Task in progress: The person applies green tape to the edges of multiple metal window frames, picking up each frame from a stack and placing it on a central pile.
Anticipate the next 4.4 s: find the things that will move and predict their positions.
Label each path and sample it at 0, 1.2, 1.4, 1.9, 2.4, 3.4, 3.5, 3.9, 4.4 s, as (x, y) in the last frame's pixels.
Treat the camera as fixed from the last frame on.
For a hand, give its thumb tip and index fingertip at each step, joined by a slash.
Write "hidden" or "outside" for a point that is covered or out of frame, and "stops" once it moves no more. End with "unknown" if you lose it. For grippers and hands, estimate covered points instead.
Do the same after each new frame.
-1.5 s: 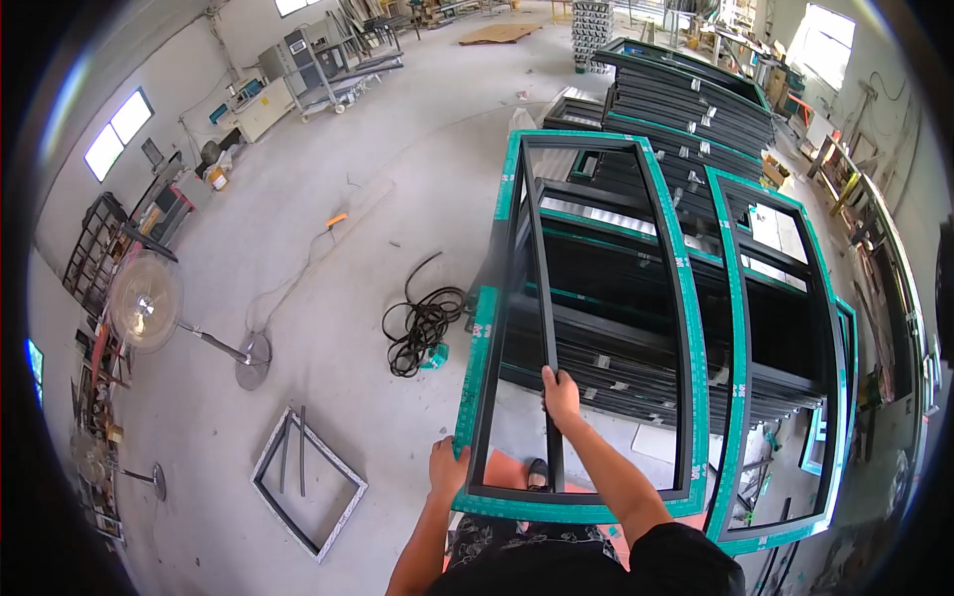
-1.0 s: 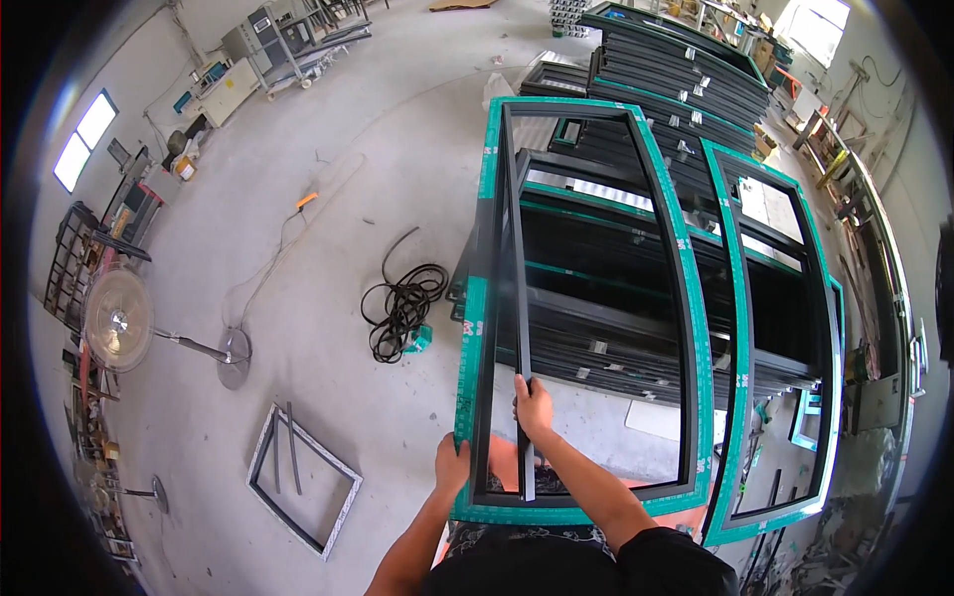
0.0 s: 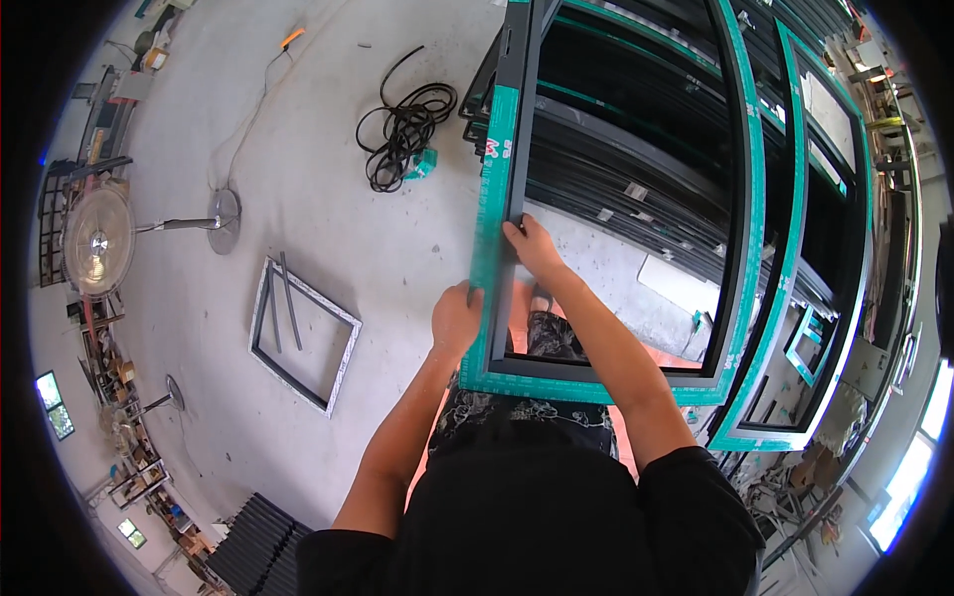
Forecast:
black window frame with green tape: (623, 179) (636, 133) (640, 129) (638, 136) (642, 163) (636, 131) stops
black window frame with green tape: (817, 246) (817, 246) (817, 246) (817, 246) (817, 246) (817, 246) (817, 246) (817, 246) (798, 263)
left hand: (479, 290)/(472, 295) (515, 307)/(475, 286) (519, 309)/(482, 293) (514, 308)/(474, 288) (499, 293)/(454, 263) (725, 450)/(744, 440) (734, 461)/(752, 452) (802, 401)/(811, 385) (836, 322)/(841, 303)
right hand: (505, 224)/(513, 226) (495, 67)/(549, 53) (501, 56)/(553, 39) (492, 120)/(544, 95) (552, 348)/(560, 339) (645, 503)/(644, 501) (656, 508)/(655, 505) (698, 483)/(694, 479) (752, 441)/(745, 441)

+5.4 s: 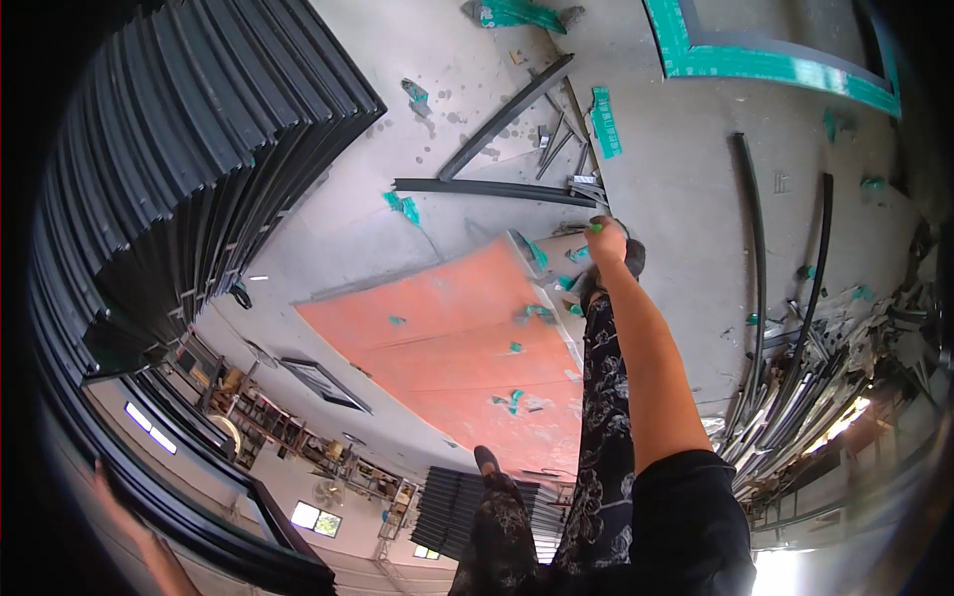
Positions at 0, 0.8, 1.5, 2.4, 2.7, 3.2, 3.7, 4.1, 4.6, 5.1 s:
black window frame with green tape: (164, 477) (155, 332) (121, 289) (126, 255) stops
left hand: (109, 480)/(93, 457) (111, 439)/(80, 427) unknown

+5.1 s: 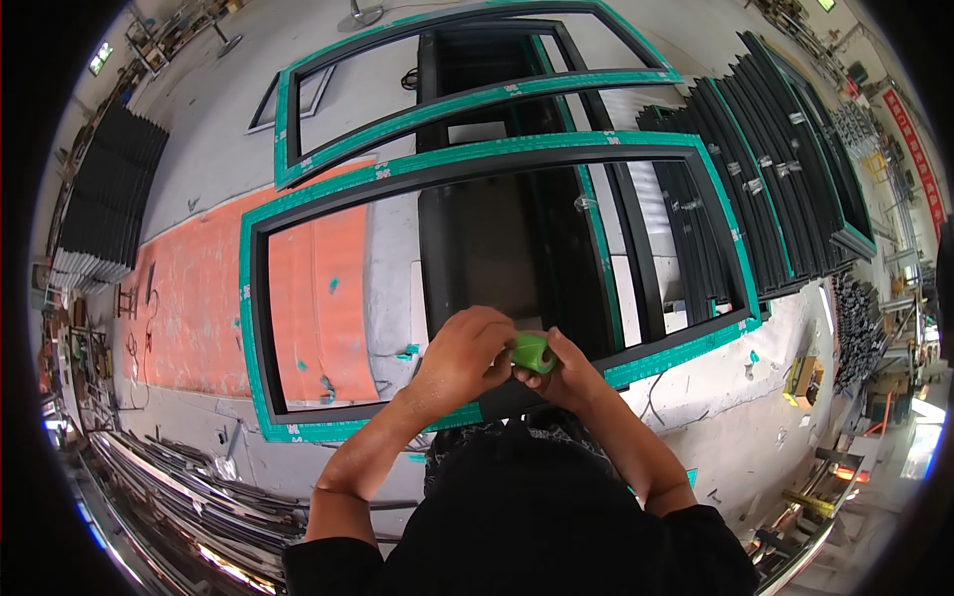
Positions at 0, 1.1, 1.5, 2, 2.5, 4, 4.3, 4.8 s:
black window frame with green tape: (499, 276) (499, 276) (518, 255) (533, 238) (541, 238) (512, 260) (518, 268) (521, 275)
green tape roll: (532, 353) (580, 387) (616, 354) (642, 324) (612, 370) (552, 408) (567, 426) (583, 435)
left hand: (504, 351)/(512, 337) (543, 363)/(538, 354) (574, 337)/(569, 328) (591, 311)/(590, 304) (557, 320)/(552, 312) (510, 372)/(511, 373) (524, 392)/(523, 393) (522, 401)/(524, 398)
right hand: (552, 329)/(510, 337) (583, 386)/(577, 388) (621, 350)/(614, 359) (648, 323)/(636, 331) (625, 359)/(614, 360) (557, 388)/(551, 394) (572, 403)/(569, 411) (589, 416)/(578, 423)

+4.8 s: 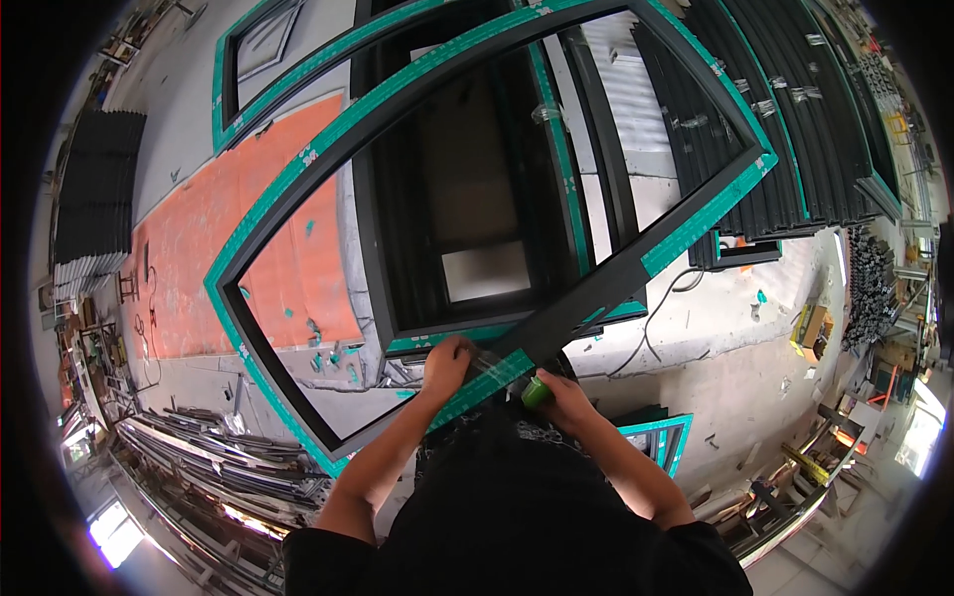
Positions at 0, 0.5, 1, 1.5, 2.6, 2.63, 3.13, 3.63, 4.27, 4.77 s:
black window frame with green tape: (477, 201) (477, 234) (477, 234) (477, 234) (476, 242) (477, 242) (482, 234) stops
green tape roll: (537, 392) (543, 401) (545, 427) (484, 368) (453, 369) (451, 372) (487, 406) (477, 376) (446, 370) (521, 444)
left hand: (465, 351)/(470, 347) (485, 369)/(488, 366) (461, 363)/(463, 357) (477, 373)/(467, 350) (458, 374)/(466, 366) (457, 375)/(466, 367) (494, 417)/(487, 395) (471, 374)/(478, 367) (460, 377)/(450, 363) (462, 369)/(472, 371)
right hand: (543, 371)/(533, 376) (547, 384)/(536, 387) (555, 419)/(543, 422) (501, 360)/(486, 356) (482, 408)/(483, 390) (482, 408)/(482, 390) (508, 393)/(477, 405) (497, 368)/(482, 368) (505, 423)/(515, 409) (510, 450)/(526, 417)

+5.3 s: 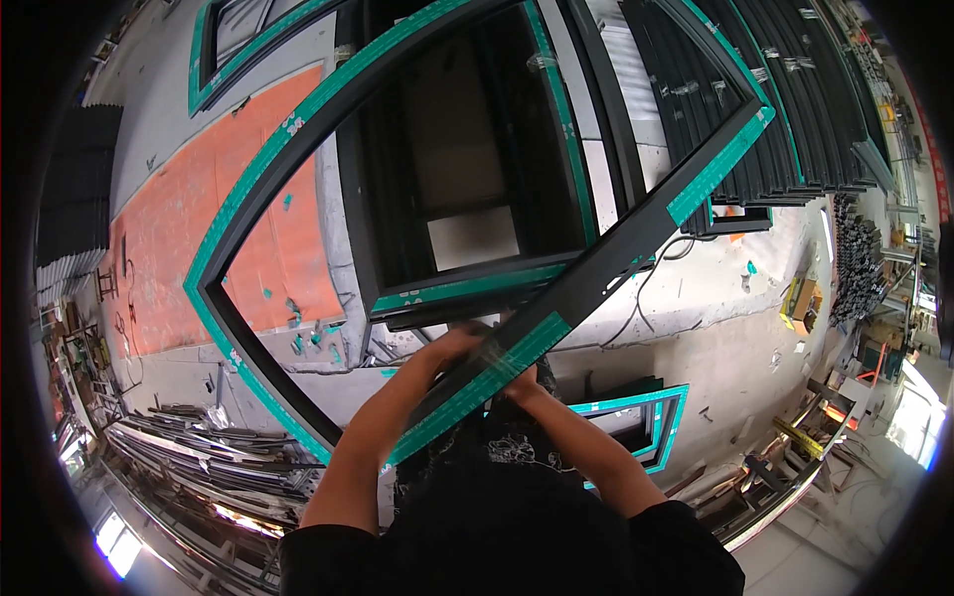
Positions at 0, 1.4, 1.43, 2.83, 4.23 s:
black window frame with green tape: (470, 194) (465, 192) (466, 192) (447, 208) (447, 208)
green tape roll: hidden (537, 401) (542, 399) (480, 477) (204, 422)
left hand: (491, 339)/(494, 330) (527, 380)/(485, 324) (527, 382)/(483, 324) (448, 482)/(442, 465) (167, 452)/(169, 452)
right hand: (488, 359)/(492, 342) (533, 390)/(535, 383) (535, 386)/(538, 380) (483, 458)/(462, 454) (203, 414)/(199, 406)

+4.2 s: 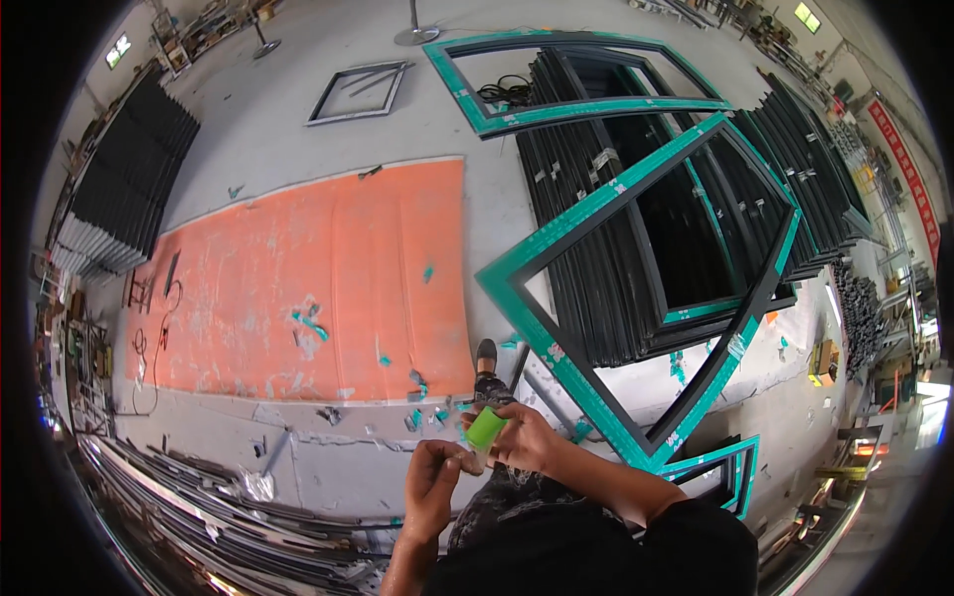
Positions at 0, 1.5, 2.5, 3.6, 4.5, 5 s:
green tape roll: (486, 428) (563, 255) (602, 201) (560, 210) (576, 203) (587, 198)
left hand: (454, 457)/(456, 457) (576, 252)/(576, 259) (602, 210)/(597, 211) (560, 214)/(564, 219) (576, 244)/(577, 253) (584, 195)/(583, 205)
right hand: (499, 413)/(476, 409) (582, 254)/(574, 256) (587, 207)/(626, 200) (594, 243)/(604, 239) (584, 247)/(592, 249) (604, 195)/(604, 206)

